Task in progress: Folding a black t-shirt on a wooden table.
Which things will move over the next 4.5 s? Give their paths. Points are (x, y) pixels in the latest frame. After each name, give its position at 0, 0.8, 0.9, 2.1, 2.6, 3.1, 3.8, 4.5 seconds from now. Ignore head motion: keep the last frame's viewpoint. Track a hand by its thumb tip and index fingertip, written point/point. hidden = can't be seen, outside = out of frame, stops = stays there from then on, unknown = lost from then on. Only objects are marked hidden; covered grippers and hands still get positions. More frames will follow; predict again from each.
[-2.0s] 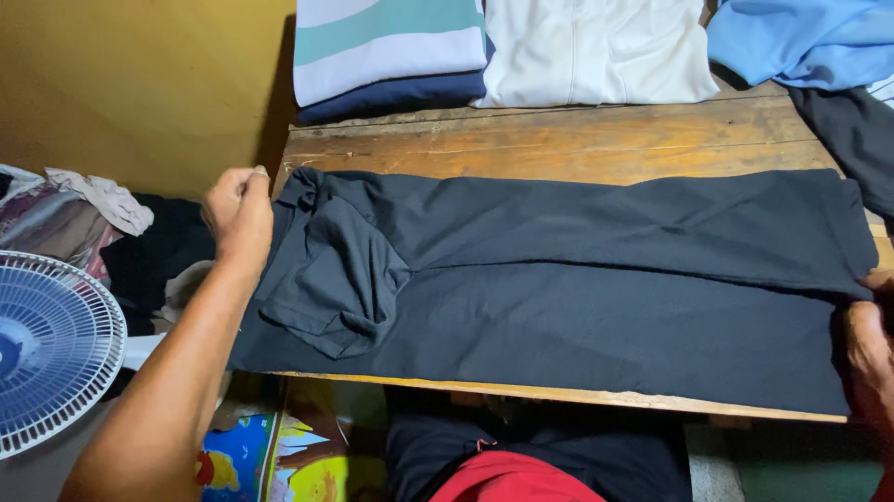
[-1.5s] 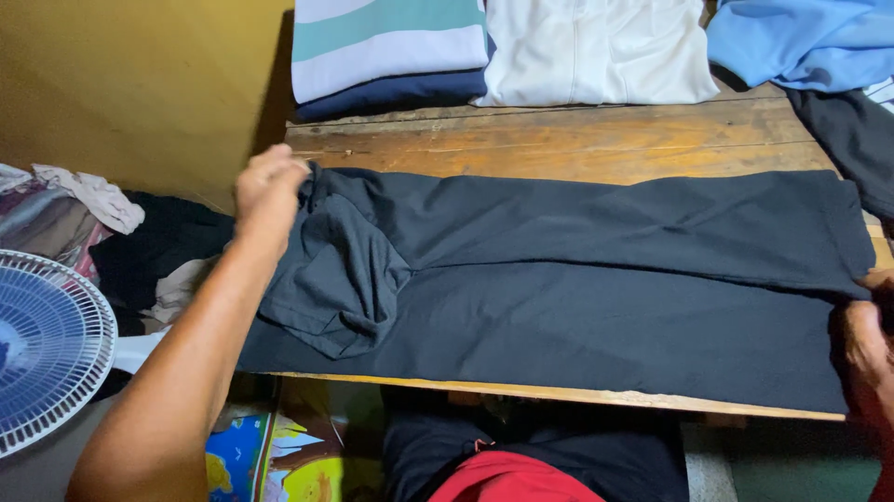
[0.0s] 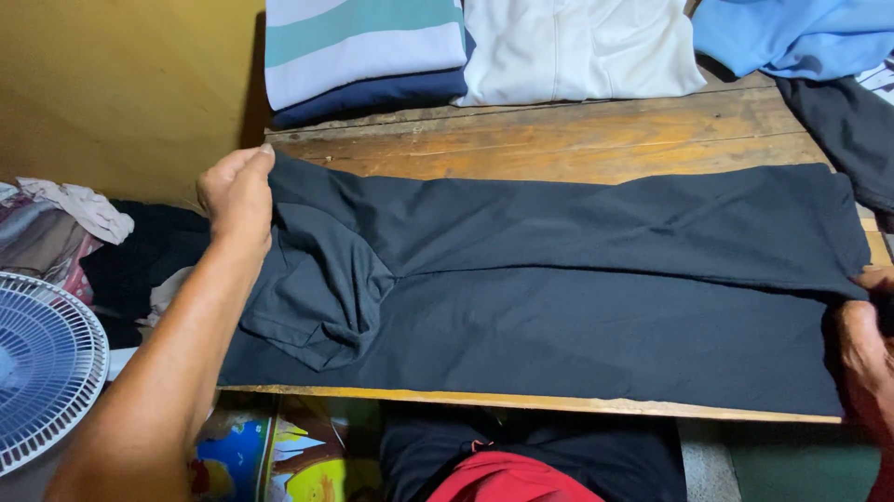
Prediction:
black t-shirt: (538, 287) (537, 289) (541, 296) (544, 288) (544, 279) (547, 272) (544, 244) (542, 254)
left hand: (265, 153)/(271, 156) (276, 183)/(272, 168) (285, 185)/(281, 171) (276, 187)/(272, 170) (265, 187)/(259, 173) (257, 184)/(252, 175) (259, 169)/(248, 157) (256, 171)/(253, 162)
right hand: (809, 255)/(795, 258) (859, 318)/(868, 289) (864, 323)/(878, 294) (834, 166)/(861, 187) (882, 179)/(886, 189) outside (863, 122)/(867, 137) (853, 283)/(869, 255)

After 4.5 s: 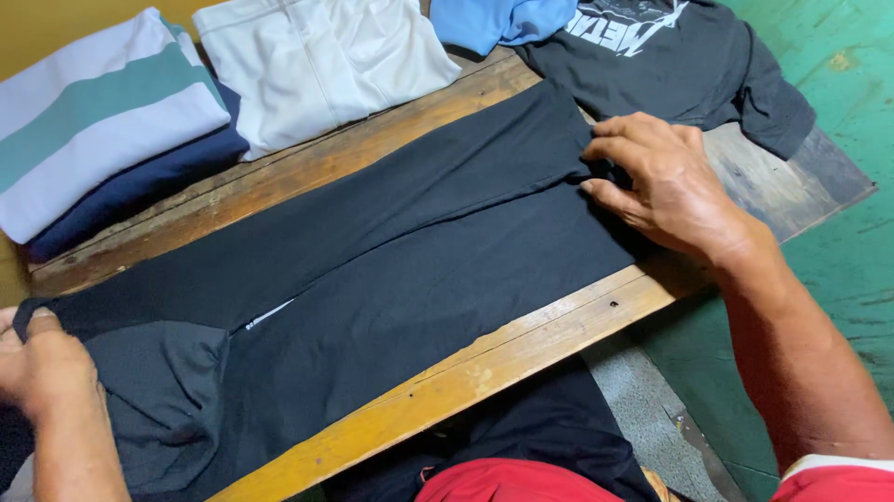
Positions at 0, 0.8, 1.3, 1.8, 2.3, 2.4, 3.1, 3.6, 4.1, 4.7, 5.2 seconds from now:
black t-shirt: (380, 266) (372, 272) (374, 273) (380, 276) (384, 269) (383, 269) (374, 272) (372, 271) (367, 269) (357, 277) (354, 276)
left hand: (40, 317)/(32, 309) (36, 318)/(21, 312) (38, 314)/(21, 306) (42, 326)/(32, 326) (110, 310)/(72, 287) (114, 314)/(77, 295) (79, 312)/(62, 317) outside (192, 300)/(156, 272) (181, 301)/(133, 274) (182, 299)/(133, 276)
right hand: (593, 187)/(591, 162) (619, 188)/(618, 172) (539, 116)/(543, 94) (534, 104)/(534, 86) (532, 101)/(538, 88) (534, 103)/(539, 89) (529, 108)/(533, 91) (529, 104)/(534, 89) (529, 99)/(533, 83) (508, 143)/(517, 88) (526, 137)/(528, 114)

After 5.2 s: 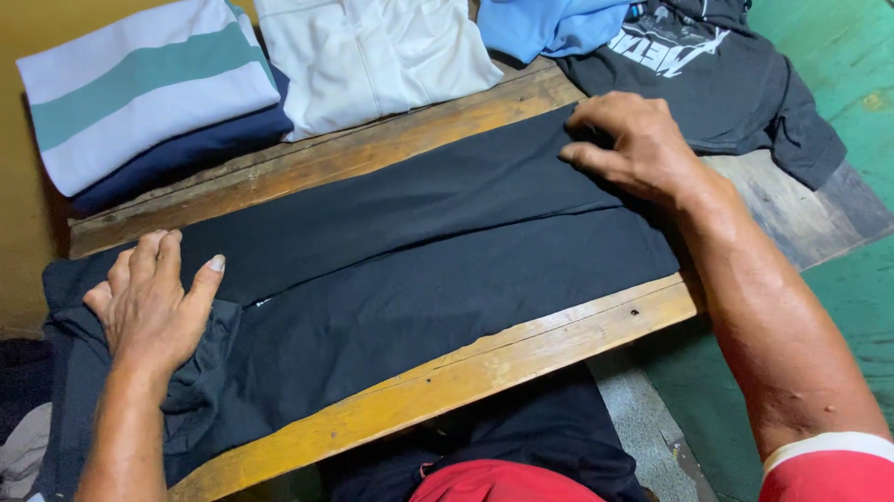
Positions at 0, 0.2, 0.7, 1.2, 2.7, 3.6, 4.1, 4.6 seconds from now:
black t-shirt: (383, 265) (383, 267) (382, 267) (385, 261) (382, 265) (387, 263) (397, 248) (400, 255)
left hand: (215, 266)/(172, 238) (216, 267)/(172, 240) (212, 268)/(174, 241) (408, 209)/(405, 160) (454, 211)/(430, 163) (265, 234)/(214, 197) (221, 237)/(189, 205) (242, 244)/(235, 220)
right hand: (571, 149)/(576, 126) (577, 150)/(577, 143) (583, 212)/(581, 184) (579, 196)/(576, 181) (575, 116)/(606, 118) (576, 106)/(603, 110) (579, 89)/(605, 96) (397, 194)/(406, 153)

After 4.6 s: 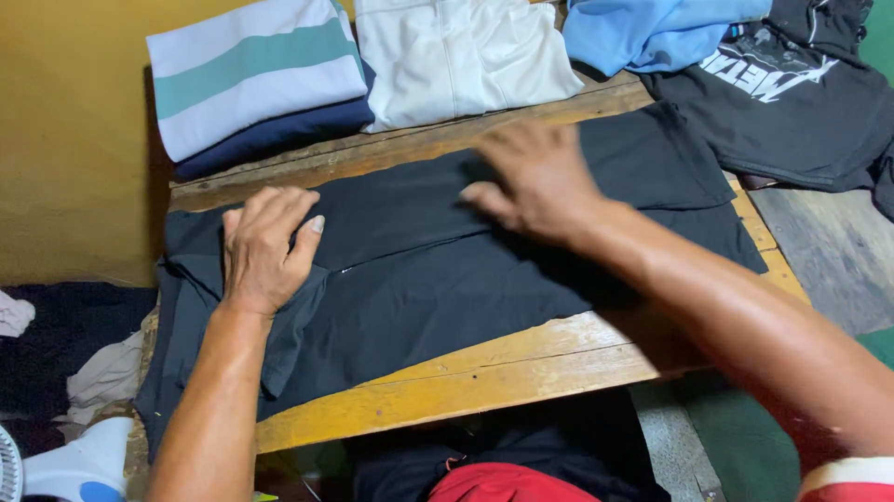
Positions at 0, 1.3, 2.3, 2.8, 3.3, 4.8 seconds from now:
left hand: (318, 219)/(315, 195) (317, 227)/(306, 196) (185, 317)/(171, 296) (196, 364)/(178, 353) (171, 387)/(172, 383) (270, 380)/(242, 393)
right hand: (471, 188)/(484, 149) (613, 158)/(627, 113) (607, 165)/(625, 122) (619, 156)/(624, 117) (626, 149)/(625, 113) (647, 129)/(624, 137)

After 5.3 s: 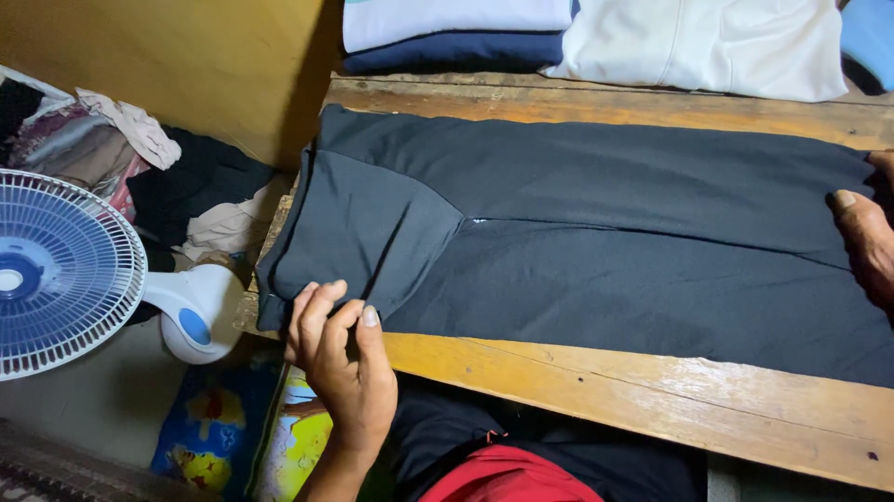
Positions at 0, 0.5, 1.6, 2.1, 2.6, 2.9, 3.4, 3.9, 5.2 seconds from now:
left hand: (374, 316)/(368, 306) (390, 316)/(366, 300) (399, 319)/(386, 313) (404, 355)/(400, 332) (301, 289)/(280, 278) (287, 290)/(281, 300) (347, 255)/(316, 219) (428, 272)/(403, 222) (394, 148)/(351, 126)
right hand: (846, 197)/(858, 163) (865, 178)/(828, 192) (847, 216)/(861, 208) (868, 180)/(864, 193) (852, 190)/(833, 202) (867, 167)/(855, 188) (853, 191)/(877, 155) (842, 196)/(876, 158) (818, 202)/(866, 167)

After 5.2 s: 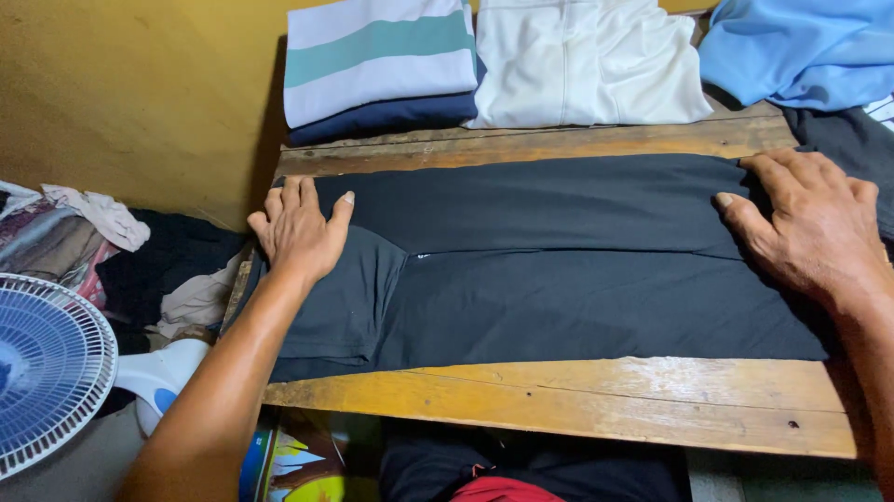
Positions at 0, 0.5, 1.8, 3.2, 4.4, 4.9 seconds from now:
left hand: (345, 198)/(305, 183) (385, 217)/(346, 177) (384, 213)/(367, 180) stops
right hand: (724, 200)/(759, 164) (728, 199)/(763, 161) (425, 203)/(437, 167) (676, 206)/(698, 158) (594, 293)/(592, 237) (832, 280)/(847, 226)

